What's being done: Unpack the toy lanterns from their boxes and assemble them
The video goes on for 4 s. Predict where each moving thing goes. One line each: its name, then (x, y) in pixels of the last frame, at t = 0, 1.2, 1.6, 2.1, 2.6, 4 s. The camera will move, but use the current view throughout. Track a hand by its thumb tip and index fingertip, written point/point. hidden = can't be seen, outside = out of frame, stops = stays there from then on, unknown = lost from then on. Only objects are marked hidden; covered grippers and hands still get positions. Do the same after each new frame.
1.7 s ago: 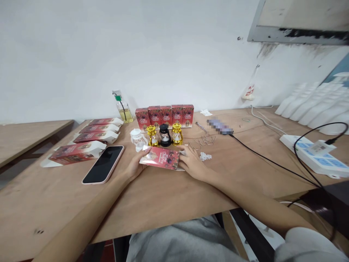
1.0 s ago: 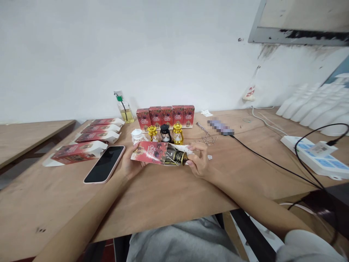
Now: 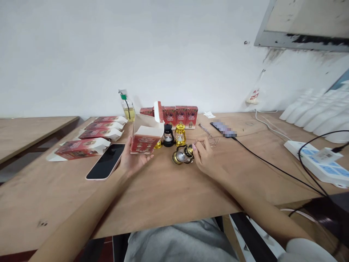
red cardboard lantern box: (146, 138) (151, 135) (183, 64) (193, 77) (193, 78) (64, 167)
bronze toy lantern: (183, 154) (174, 153) stops
left hand: (133, 137)/(150, 136) (142, 137)/(153, 135) (155, 81)/(163, 88) (165, 97)/(168, 101) (180, 148)/(194, 130) (65, 167)/(65, 150)
right hand: (194, 147)/(193, 152) (183, 152)/(185, 149) (161, 93)/(171, 78) (187, 83)/(185, 83) (189, 86)/(188, 85) (174, 149)/(173, 132)

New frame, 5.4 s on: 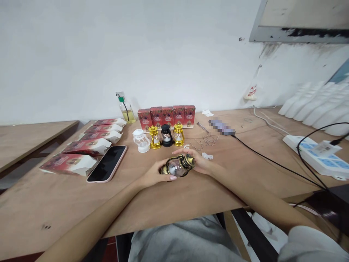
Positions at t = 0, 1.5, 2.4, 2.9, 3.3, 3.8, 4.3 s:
bronze toy lantern: (177, 167) (164, 153) (163, 156) (160, 152) (160, 152) (161, 154) (152, 157)
thin wire lantern handle: hidden (181, 153) (180, 154) (186, 145) hidden hidden hidden
left hand: (176, 178)/(179, 163) (160, 148)/(159, 149) (160, 150)/(158, 150) (153, 147)/(154, 148) (153, 147)/(154, 148) (156, 149)/(157, 149) (162, 158)/(153, 150)
right hand: (181, 159)/(175, 155) (185, 145)/(184, 151) (179, 153)/(178, 159) (187, 141)/(186, 148) (210, 136)/(212, 137) (221, 140)/(222, 140) (177, 160)/(178, 158)

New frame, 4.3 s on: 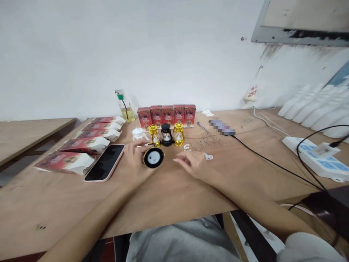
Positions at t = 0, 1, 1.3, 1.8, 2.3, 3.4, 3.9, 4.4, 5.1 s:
bronze toy lantern: (152, 156) (167, 168) (167, 168) (167, 167) (167, 167) (168, 168) (168, 167) (169, 167) (170, 165)
small white battery cover: (154, 157) (170, 168) (171, 169) (171, 168) (171, 167) hidden hidden hidden hidden
left hand: (162, 158)/(152, 149) (172, 169)/(173, 161) (172, 169)/(173, 161) (172, 170)/(172, 161) (172, 170)/(172, 160) (171, 170)/(173, 161) (170, 170)/(172, 161) stops
right hand: (177, 160)/(177, 158) (174, 166)/(174, 167) (174, 167)/(174, 167) (174, 166)/(175, 166) (174, 166)/(176, 165) (173, 168)/(175, 169) (174, 168)/(176, 166) (175, 168)/(177, 167) (176, 165)/(178, 167)

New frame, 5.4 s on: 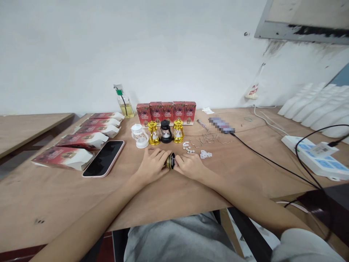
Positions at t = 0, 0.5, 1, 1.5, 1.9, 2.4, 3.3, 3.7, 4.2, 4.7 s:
right hand: (177, 159)/(180, 162) (189, 143)/(191, 144) (189, 143)/(191, 143) (188, 141)/(188, 147) (185, 146)/(186, 151) (177, 159)/(177, 158) (172, 162)/(172, 160) (172, 162)/(177, 167) (175, 159)/(178, 163) (176, 163)/(173, 158)

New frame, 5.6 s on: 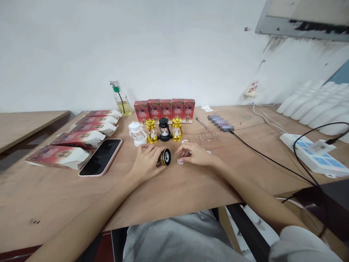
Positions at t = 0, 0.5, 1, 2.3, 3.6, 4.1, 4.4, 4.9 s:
right hand: (180, 161)/(177, 156) (185, 152)/(185, 154) (191, 140)/(194, 142) (171, 160)/(168, 153) (172, 159)/(170, 159) stops

